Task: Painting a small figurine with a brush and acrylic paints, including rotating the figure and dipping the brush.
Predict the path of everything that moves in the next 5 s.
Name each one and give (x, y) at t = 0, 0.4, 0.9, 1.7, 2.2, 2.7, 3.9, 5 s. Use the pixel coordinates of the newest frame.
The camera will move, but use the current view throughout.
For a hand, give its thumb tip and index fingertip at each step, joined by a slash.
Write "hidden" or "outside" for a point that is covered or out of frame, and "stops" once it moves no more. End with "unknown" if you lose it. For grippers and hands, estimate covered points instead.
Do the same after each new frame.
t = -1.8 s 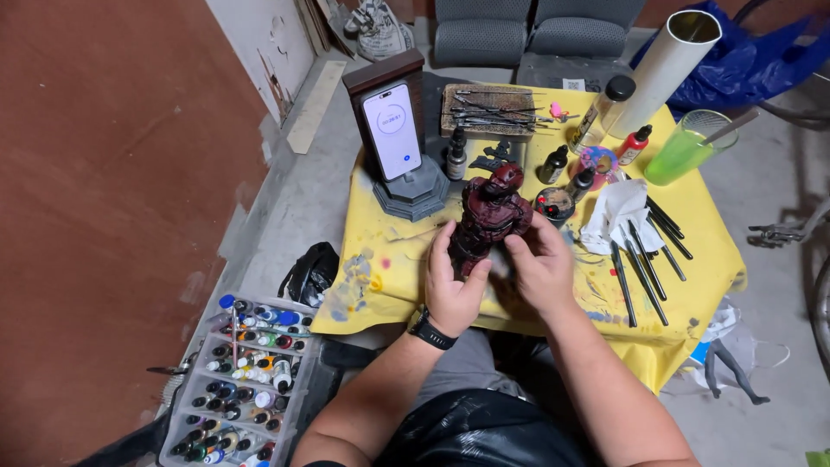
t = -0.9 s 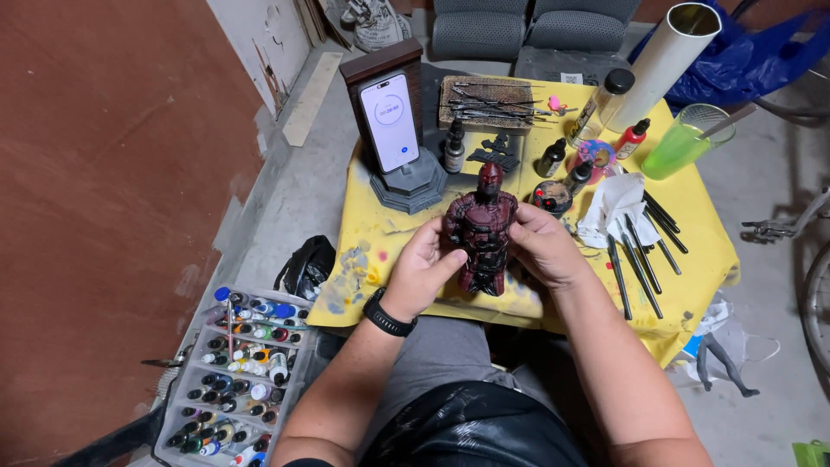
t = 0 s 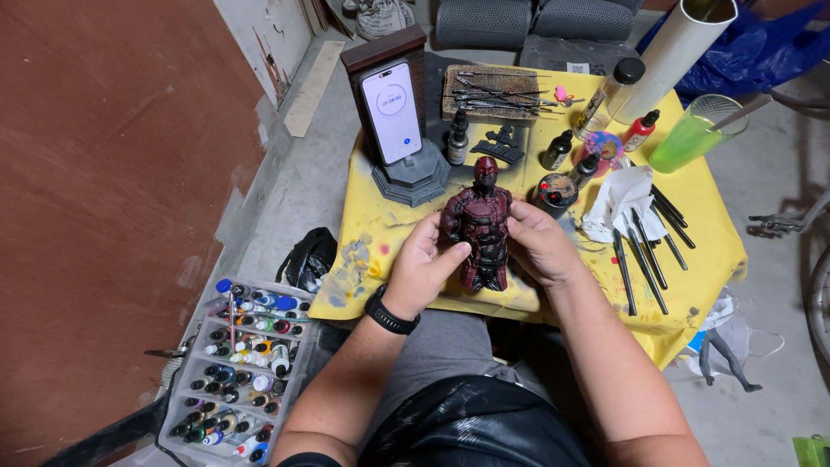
left hand: (468, 244)/(462, 211) (455, 237)/(460, 214) (446, 236)/(445, 216) (445, 231)/(441, 226) (437, 228)/(434, 219) (448, 267)/(452, 245) (556, 334)/(560, 325) (542, 338)/(548, 332)
right hand: (501, 218)/(483, 203) (501, 224)/(486, 214) (516, 237)/(516, 215) (612, 265)/(629, 254) (629, 231)/(630, 189) (667, 218)/(659, 220) (671, 258)/(681, 267) (673, 254)/(672, 253)

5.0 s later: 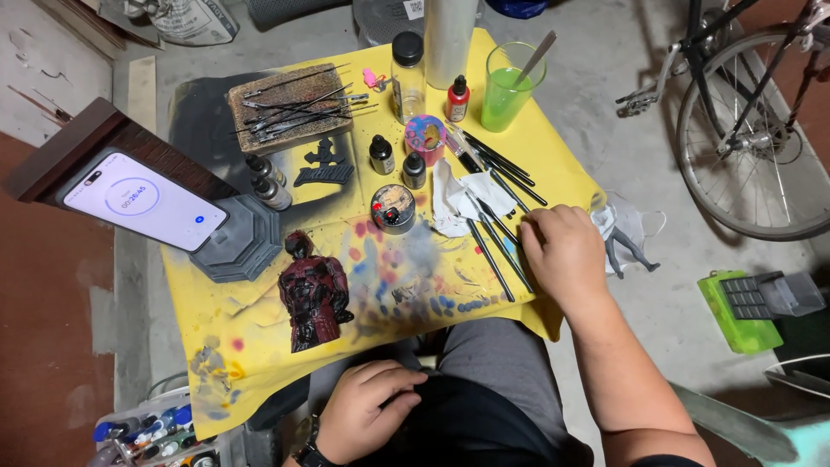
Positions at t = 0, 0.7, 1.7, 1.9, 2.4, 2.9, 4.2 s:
black fine-tipped paintbrush: hidden hidden hidden hidden hidden (473, 173) (503, 160)
black paintbrush: hidden hidden (507, 168) (508, 168) (528, 198) (522, 288) (527, 191)
left hand: (419, 391)/(425, 377) (422, 384)/(430, 372) (414, 384)/(421, 371) (407, 384)/(416, 371) (415, 375)/(424, 364) (451, 312)/(454, 283) (443, 341)/(449, 321)
right hand: (527, 225)/(528, 222) (520, 213)/(525, 215) (531, 191)/(536, 194) (532, 189)/(539, 193) (552, 229)/(552, 238) (525, 302)/(531, 310) (535, 178)/(529, 174)

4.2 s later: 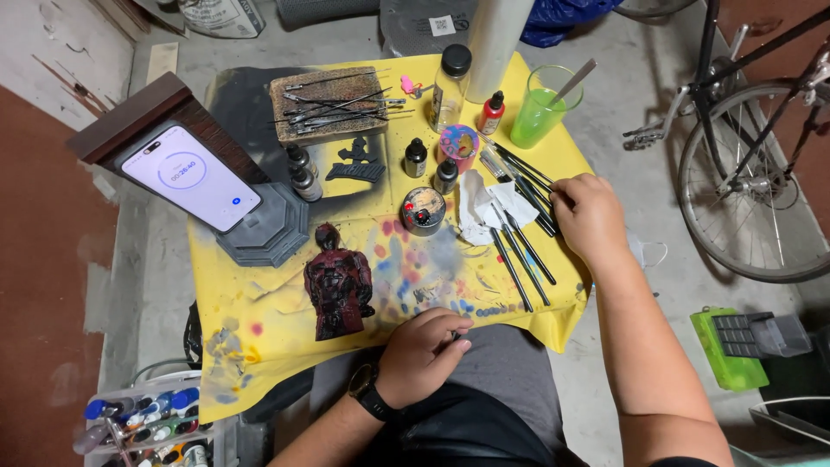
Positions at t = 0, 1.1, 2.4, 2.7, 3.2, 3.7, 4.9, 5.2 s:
black fine-tipped paintbrush: (532, 174) (503, 332) (552, 382) (589, 376) (573, 371) (574, 373) (562, 372) (555, 375)
left hand: (465, 342)/(471, 323) (476, 294)/(476, 292) (446, 243)/(416, 181) (441, 226)/(426, 182) (404, 220)/(460, 199) (405, 144)/(403, 137) (393, 152)/(439, 137) (455, 176)/(450, 155)
right hand: (558, 195)/(552, 190) (544, 337)/(545, 344) (540, 356)/(517, 341) (573, 350)/(552, 337) (560, 345)/(539, 333) (562, 349)/(543, 337) (552, 348)/(535, 338) (542, 350)/(525, 339)

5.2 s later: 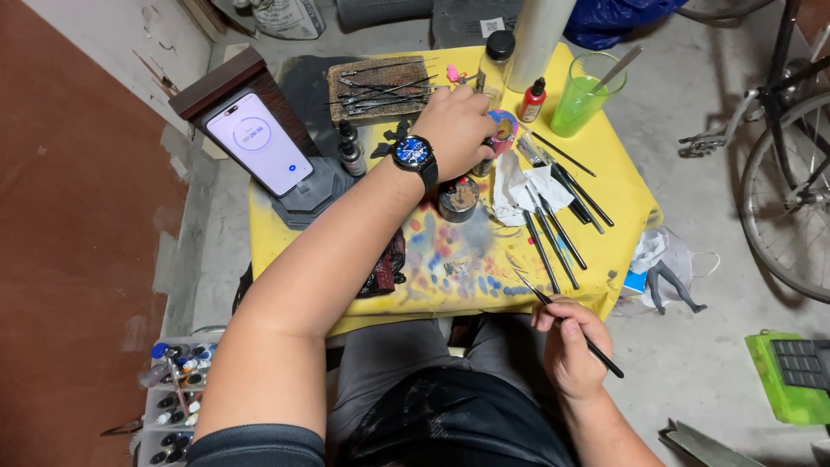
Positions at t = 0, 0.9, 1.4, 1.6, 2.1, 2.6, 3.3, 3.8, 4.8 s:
black fine-tipped paintbrush: (575, 330) (570, 329) (574, 328) (571, 327) (578, 335) (586, 335) (634, 309) (619, 308) (521, 346)
paint dropper bottle with white label: (353, 158) (370, 159) (380, 160) (383, 166) (402, 191) (560, 307) (619, 271) (581, 281) (465, 329)
black bottle cap: (348, 145) hidden hidden hidden hidden hidden hidden (621, 277) (516, 332)
left hand: (494, 154)/(489, 134) (354, 147)/(348, 144) (366, 143)/(353, 145) (369, 143)/(356, 154) (384, 169)/(388, 176) (482, 371)/(482, 353) (471, 397)/(461, 392) (469, 397)/(451, 390) (470, 368)/(460, 302)
right hand: (567, 321)/(550, 310) (561, 322)/(546, 311) (566, 322)/(549, 311) (565, 321)/(548, 310) (570, 330)/(560, 303) (568, 307)/(564, 293) (610, 280)/(630, 257) (598, 299)/(604, 269) (501, 354)/(490, 327)

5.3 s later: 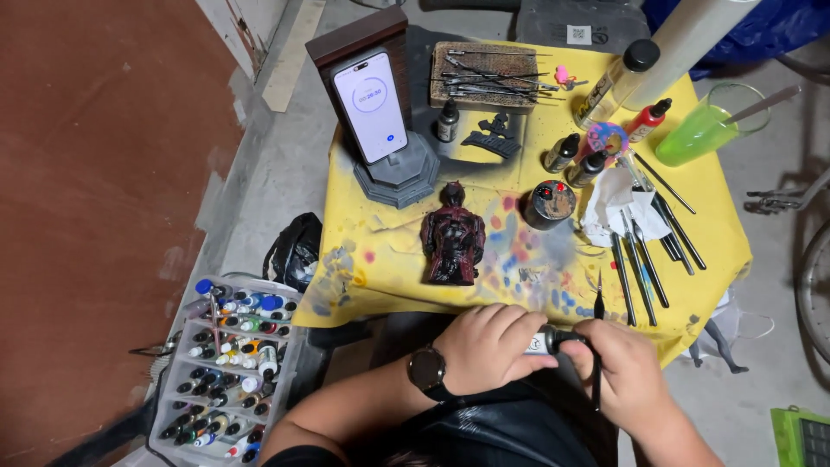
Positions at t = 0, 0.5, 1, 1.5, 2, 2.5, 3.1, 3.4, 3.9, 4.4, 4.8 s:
black fine-tipped paintbrush: (598, 348) (611, 350) (607, 339) (627, 297) (613, 232) (614, 246) (624, 270) (625, 271) (625, 270) (626, 270) (629, 256)
paint dropper bottle with white label: (534, 341) (533, 354) (533, 340) (539, 315) (528, 173) (539, 164) (519, 187) (528, 196) (526, 192) (524, 188) (522, 184)
black bottle cap: (565, 340) (572, 351) (570, 336) (621, 262) (599, 214) (599, 231) (609, 256) (609, 254) (610, 254) (608, 253) (589, 244)
left hand: (557, 366)/(540, 319) (552, 375)/(554, 338) (555, 359)/(545, 322) (547, 320)/(553, 342) (540, 158)/(524, 165) (549, 170)/(533, 168) (510, 193)/(519, 173) (521, 210)/(520, 177) (525, 189)/(529, 174) (519, 186)/(527, 177) (516, 188)/(521, 170)
right hand: (567, 348)/(575, 343) (579, 373)/(576, 325) (573, 347)/(564, 323) (618, 272)/(615, 254) (596, 219)/(600, 208) (590, 237)/(600, 225) (600, 261)/(609, 248) (603, 261)/(613, 248) (604, 260)/(614, 247) (601, 258)/(612, 247) (576, 246)/(595, 240)

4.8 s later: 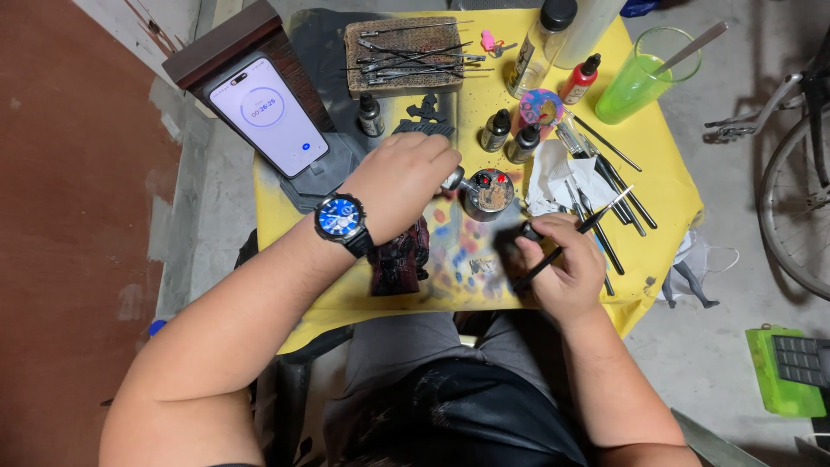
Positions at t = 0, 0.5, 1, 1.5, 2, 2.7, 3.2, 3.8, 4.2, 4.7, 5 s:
dark red figurine: (399, 257) (399, 257) (399, 257) (399, 257) (399, 257) (399, 257) (381, 248) (382, 241) stops
black fine-tipped paintbrush: (572, 239) (549, 228) (583, 337) (575, 342) (575, 330) (482, 120) (603, 160) (568, 204) (556, 208) stops
paint dropper bottle with white label: (451, 179) (470, 219) (499, 331) (502, 343) (508, 330) (460, 150) stops
black bottle cap: (529, 232) (496, 223) (534, 331) (540, 338) (543, 323) (471, 134) stops
left hand: (447, 183)/(449, 163) (469, 232)/(484, 198) (499, 355)/(507, 310) (507, 365)/(511, 324) (517, 349)/(511, 310) (416, 301)/(365, 270) (427, 293)/(371, 264) (407, 285)/(359, 254) (412, 286)/(358, 253) stops
right hand: (518, 236)/(536, 226) (499, 239)/(498, 225) (547, 349)/(538, 314) (537, 356)/(536, 326) (540, 339)/(542, 312) (470, 147)/(471, 131) (607, 143)/(554, 112) (531, 197)/(527, 199) (522, 200)/(520, 202) stops

